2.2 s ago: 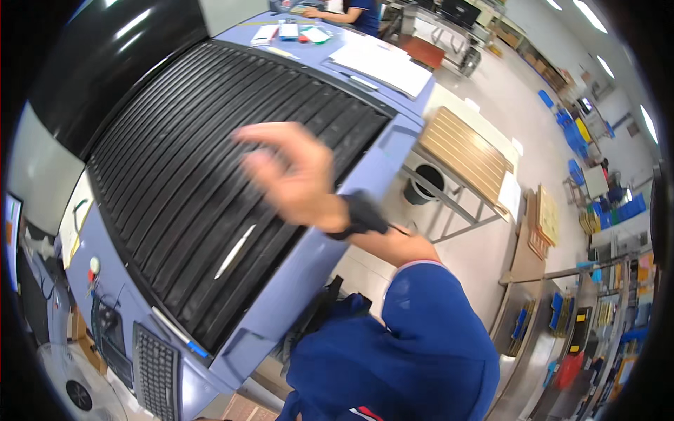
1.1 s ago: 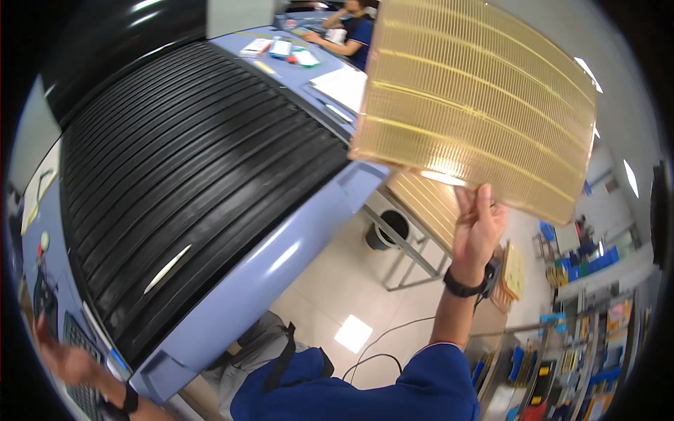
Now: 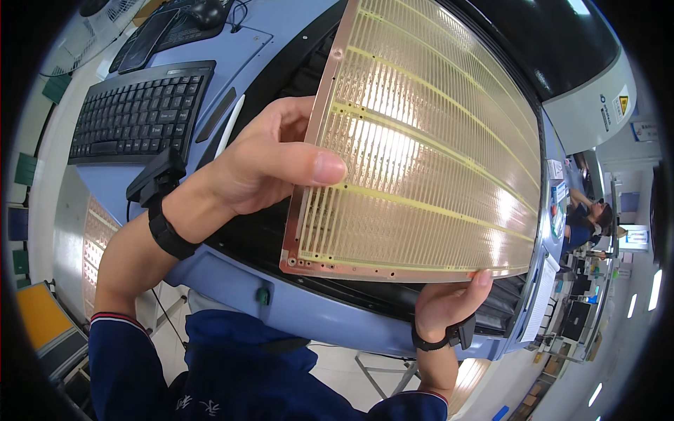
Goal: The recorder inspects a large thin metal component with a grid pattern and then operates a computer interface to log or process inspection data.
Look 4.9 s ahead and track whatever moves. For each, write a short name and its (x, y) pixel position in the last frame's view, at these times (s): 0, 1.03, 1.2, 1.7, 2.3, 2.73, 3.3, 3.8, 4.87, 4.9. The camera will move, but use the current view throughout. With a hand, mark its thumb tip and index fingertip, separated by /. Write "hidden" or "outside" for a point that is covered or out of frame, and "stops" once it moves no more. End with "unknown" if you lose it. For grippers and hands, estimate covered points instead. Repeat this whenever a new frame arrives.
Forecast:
large copper grid circuit panel: (432, 142) (433, 161) (431, 153) (427, 154) (425, 156) (425, 156) (422, 153) stops
left hand: (328, 173)/(373, 128) (317, 210)/(375, 136) (322, 202)/(376, 135) (320, 184)/(374, 133) (309, 189)/(371, 131) (301, 189)/(370, 132) (303, 188)/(374, 133) (311, 187)/(374, 132) stops
right hand: (489, 277)/(478, 234) (492, 283)/(479, 241) (492, 280)/(479, 238) (492, 291)/(483, 247) (498, 303)/(492, 268) (492, 307)/(481, 266) (491, 299)/(478, 262) (489, 295)/(480, 252) (498, 297)/(490, 259) (498, 297)/(490, 259)

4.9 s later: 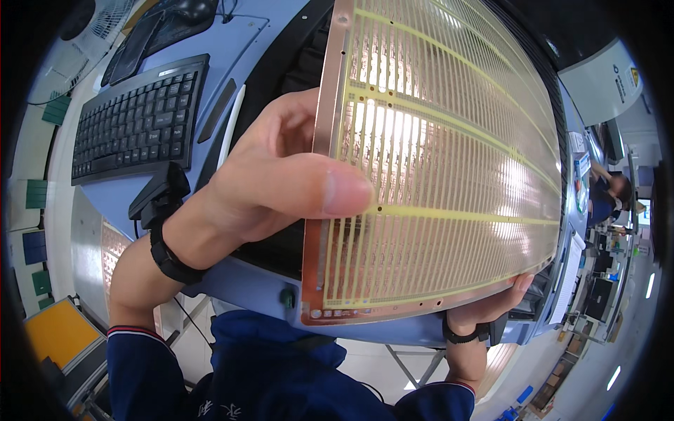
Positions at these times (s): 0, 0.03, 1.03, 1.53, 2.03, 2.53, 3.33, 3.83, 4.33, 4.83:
large copper grid circuit panel: (448, 128) (448, 128) (450, 128) (451, 131) (442, 149) (457, 167) (466, 170) (459, 172) (456, 154) (450, 152)
right hand: (530, 282)/(521, 242) (530, 282)/(521, 242) (528, 282)/(519, 241) (528, 285)/(519, 242) (527, 287)/(511, 244) (522, 295)/(501, 254) (523, 296)/(501, 255) (521, 292)/(498, 252) (523, 295)/(499, 254) (521, 298)/(497, 260)

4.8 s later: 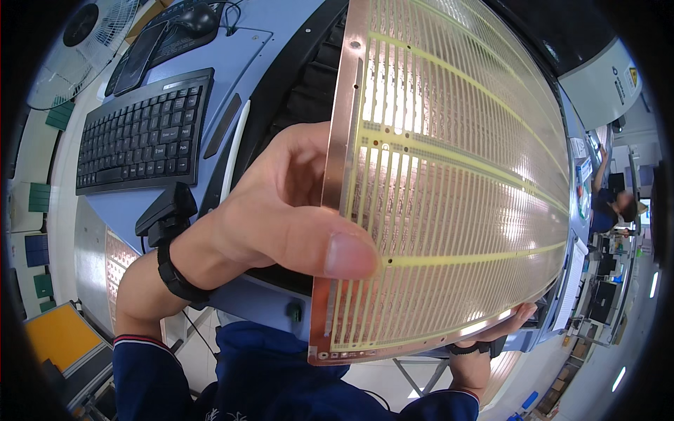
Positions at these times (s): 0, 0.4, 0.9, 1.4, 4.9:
large copper grid circuit panel: (455, 165) (453, 166) (543, 116) (575, 294) outside
right hand: (524, 309)/(501, 271) (524, 307)/(500, 271) (529, 281)/(512, 234) (517, 362)/(525, 343) (415, 264)/(439, 226)

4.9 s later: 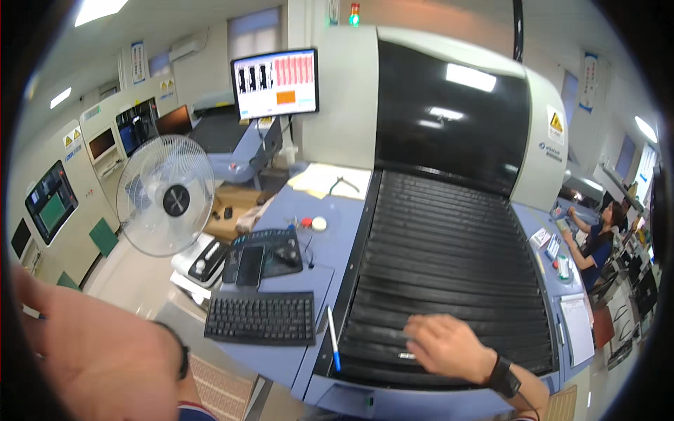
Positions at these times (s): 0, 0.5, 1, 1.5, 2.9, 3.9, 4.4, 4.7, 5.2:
right hand: (411, 345)/(412, 331) (345, 274)/(345, 266) (342, 246)/(345, 224) (322, 264)/(325, 237) (280, 259)/(282, 242) (278, 260)/(277, 248) stops

